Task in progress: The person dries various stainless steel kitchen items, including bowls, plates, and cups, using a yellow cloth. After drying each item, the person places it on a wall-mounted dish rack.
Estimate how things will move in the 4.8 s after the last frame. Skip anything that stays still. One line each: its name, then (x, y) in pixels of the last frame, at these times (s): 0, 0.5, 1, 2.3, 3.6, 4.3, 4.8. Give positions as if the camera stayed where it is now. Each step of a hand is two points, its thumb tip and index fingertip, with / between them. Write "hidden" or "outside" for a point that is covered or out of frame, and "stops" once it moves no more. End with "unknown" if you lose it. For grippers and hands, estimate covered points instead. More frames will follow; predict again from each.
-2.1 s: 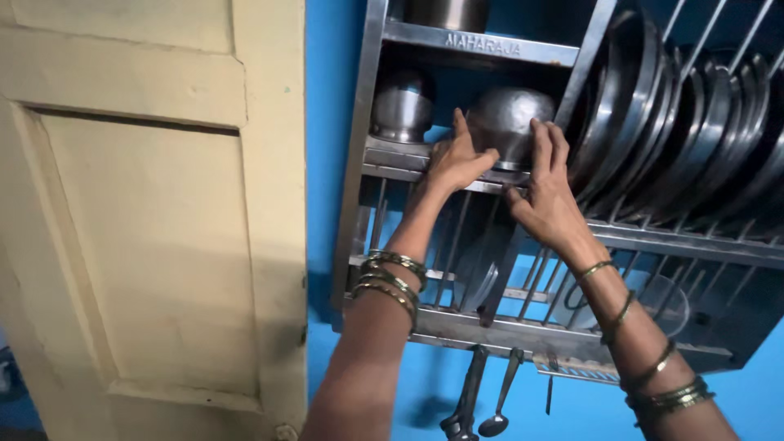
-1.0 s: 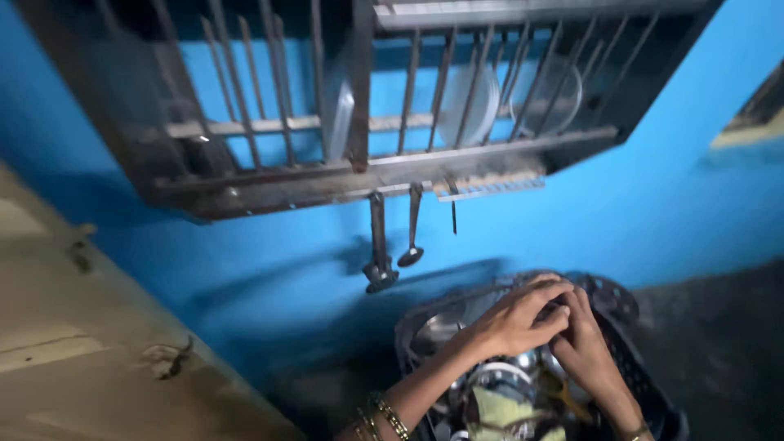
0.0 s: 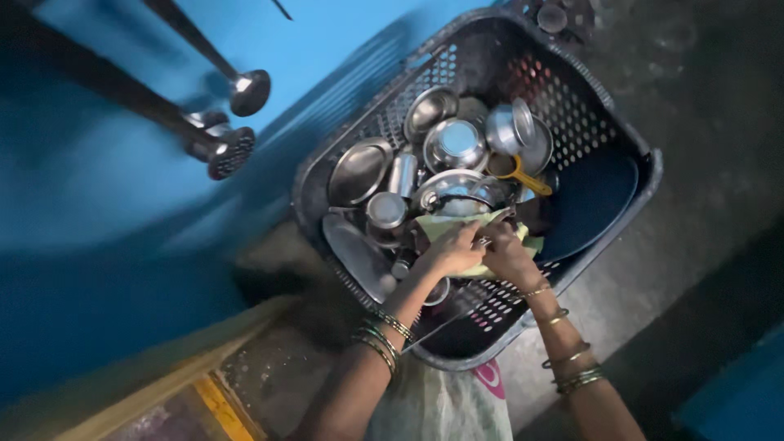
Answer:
small grey metal pot: (510, 126) (511, 132) (521, 149) hidden hidden hidden hidden
yellow and brown cloth: (472, 243) (483, 258) stops
left hand: (484, 246)/(478, 219) (494, 185)/(487, 169) (491, 175)/(481, 161) unknown
right hand: (487, 250)/(476, 231) (516, 160)/(518, 141) (521, 167)/(518, 159) unknown

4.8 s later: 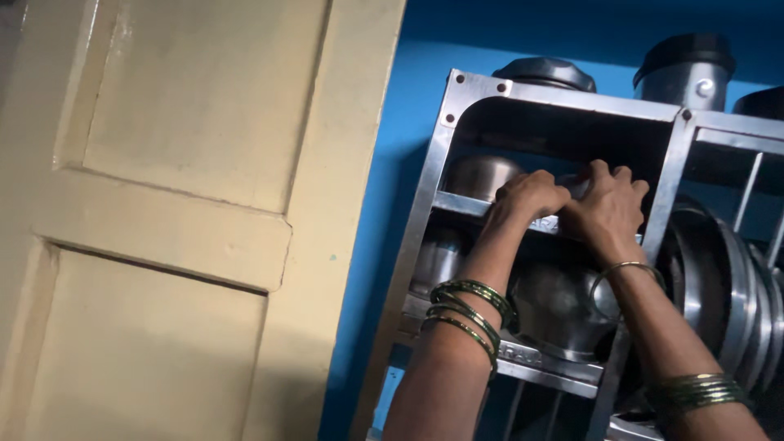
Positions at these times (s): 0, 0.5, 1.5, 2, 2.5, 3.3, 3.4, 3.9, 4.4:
small grey metal pot: (573, 187) (564, 196) (558, 195) (554, 194) (571, 212) (545, 247) (545, 247) hidden hidden
left hand: (562, 194)/(550, 187) (546, 207)/(551, 197) (541, 204)/(530, 197) (545, 211)/(540, 206) (571, 219)/(573, 189) (636, 436)/(648, 392) outside outside outside
right hand: (560, 198)/(589, 174) (568, 215)/(560, 207) (599, 199)/(590, 197) (566, 213)/(557, 212) (587, 213)/(579, 195) outside/(630, 398) outside outside unknown

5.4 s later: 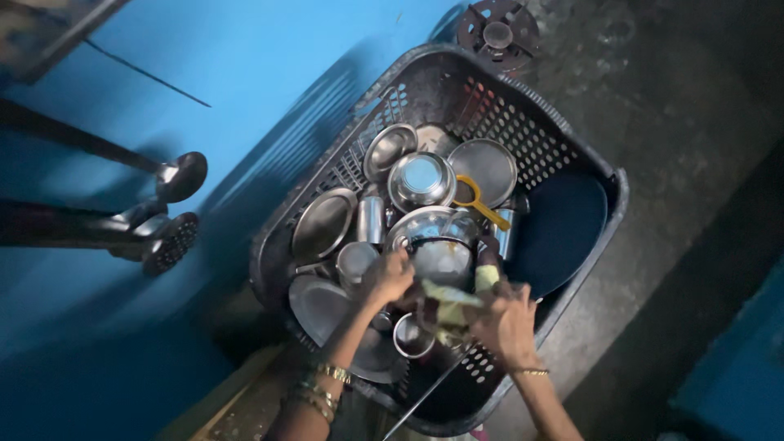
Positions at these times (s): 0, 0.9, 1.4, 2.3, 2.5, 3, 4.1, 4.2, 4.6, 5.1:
yellow and brown cloth: (458, 306) (447, 294) (450, 301) (457, 307) (460, 314) (510, 346) (433, 396) (466, 386) (468, 302) (401, 430)
perforated steel bowl: (436, 243) (432, 234) (429, 239) (363, 230) (376, 233) (359, 271) (410, 285) (431, 290) (378, 332) (375, 266)
left hand: (409, 264)/(406, 259) (408, 239)/(397, 226) (398, 237)/(400, 247) (311, 231)/(320, 227) (330, 233)/(334, 223) (351, 246)/(357, 235) (361, 286)/(382, 267) (372, 292)/(388, 267) (329, 333)/(314, 276) (323, 293)/(322, 258)
right hand: (473, 314)/(479, 295) (440, 301)/(440, 270) (458, 300)/(455, 284) (464, 297)/(458, 279) (473, 310)/(472, 288) (564, 312)/(553, 281) (361, 405)/(327, 359) (365, 377)/(343, 334) (390, 270)/(390, 233) outside/(338, 411)

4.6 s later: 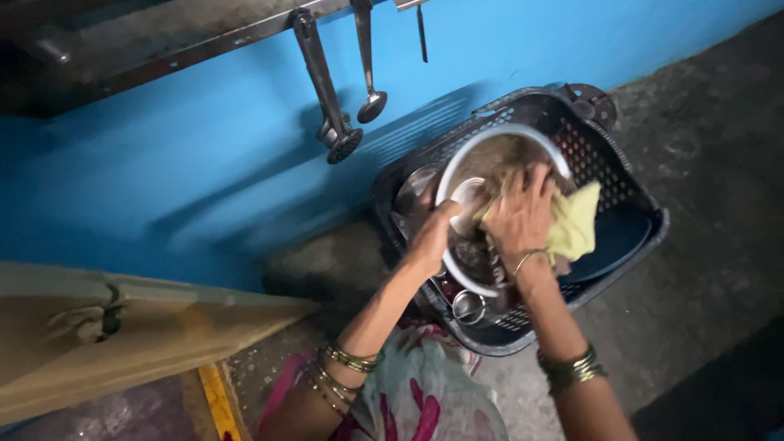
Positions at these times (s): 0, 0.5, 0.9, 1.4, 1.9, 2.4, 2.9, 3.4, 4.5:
yellow and brown cloth: (554, 223) (506, 257) (520, 262) (523, 252) (537, 254) (513, 267) (522, 256) (519, 240) (490, 284)
perforated steel bowl: (502, 206) (494, 185) (504, 192) (504, 184) (497, 185) (487, 193) (489, 186) (483, 197) (491, 211)
left hand: (460, 203)/(459, 170) (442, 197)/(443, 180) (470, 204)/(459, 170) (468, 212)/(448, 170) (460, 213)/(443, 169) (451, 219)/(438, 171) (457, 206)/(437, 158) (433, 195)/(439, 156) (447, 207)/(451, 173)
right hand: (497, 198)/(511, 171) (436, 296)/(459, 242) (466, 270)/(480, 223) (478, 270)/(491, 228) (486, 278)/(489, 234) (473, 289)/(483, 251) (483, 279)/(494, 237) (516, 260)/(501, 232) (481, 257)/(476, 246)

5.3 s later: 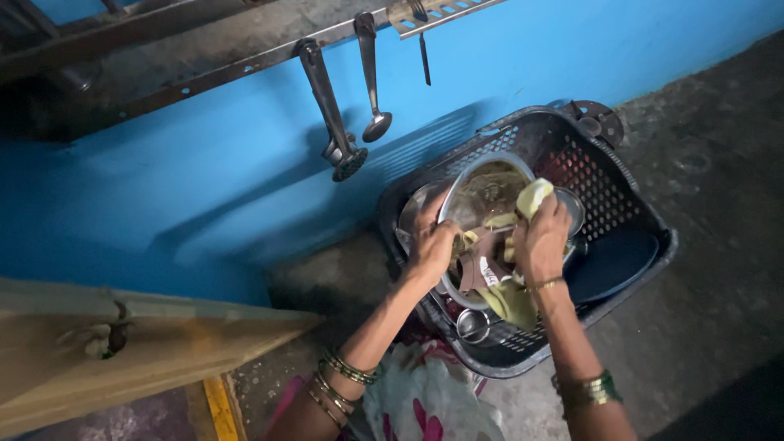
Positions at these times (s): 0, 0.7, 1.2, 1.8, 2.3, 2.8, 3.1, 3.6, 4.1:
yellow and brown cloth: (502, 260) (464, 298) (592, 252) (546, 244) (578, 289) (585, 237) (557, 265) (533, 234) (556, 246)
perforated steel bowl: (492, 227) (496, 201) (518, 225) (504, 247) (537, 217) (541, 224) (507, 200) (507, 219) (513, 181)
left hand: (454, 226)/(457, 187) (453, 202)/(447, 152) (491, 202)/(484, 170) (520, 186)/(522, 208) (468, 179)/(500, 197) (525, 178)/(498, 222) (432, 155)/(463, 177) (501, 166)/(489, 211) (437, 159)/(459, 156)
right hand: (525, 221)/(544, 192) (462, 323)/(473, 257) (602, 222)/(602, 196) (542, 230)/(547, 193) (608, 241)/(611, 223) (588, 142)/(577, 124) (583, 189)/(559, 180) (541, 157)/(542, 131) (592, 184)/(578, 173)

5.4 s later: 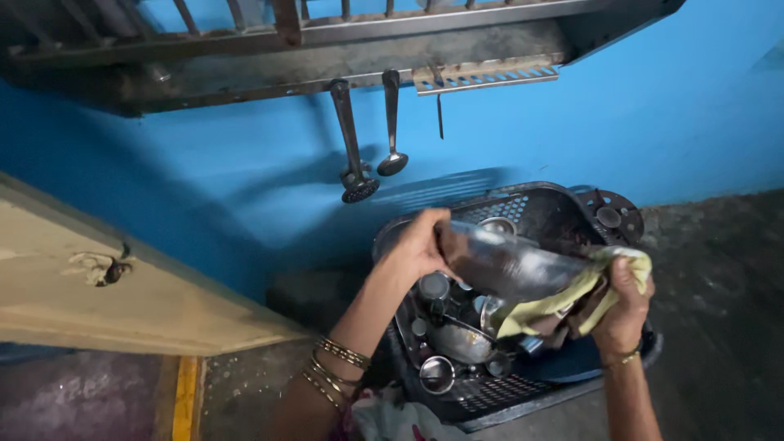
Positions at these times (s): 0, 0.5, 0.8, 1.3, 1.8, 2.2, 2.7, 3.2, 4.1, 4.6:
yellow and brown cloth: (576, 298) (544, 253) (529, 274) (486, 303) (490, 321) (515, 342) (538, 320) (504, 348) hidden hidden
perforated steel bowl: (514, 261) (507, 296) (513, 254) (527, 251) (512, 239) (492, 240) (473, 242) (495, 230) (578, 75) hidden
left hand: (447, 210)/(457, 215) (492, 266)/(502, 238) (491, 244)/(502, 206) (488, 244)/(493, 212) (475, 232)/(474, 205) (452, 233)/(455, 197) (430, 241)/(433, 202) (416, 177)/(438, 187) (363, 13)/outside unknown
right hand: (622, 262)/(610, 257) (511, 223)/(520, 211) (563, 204)/(565, 204) (494, 273)/(499, 230) (486, 291)/(484, 257) (518, 319)/(500, 291) (544, 302)/(547, 262) (551, 301)/(542, 282) (697, 172)/(745, 109) unknown

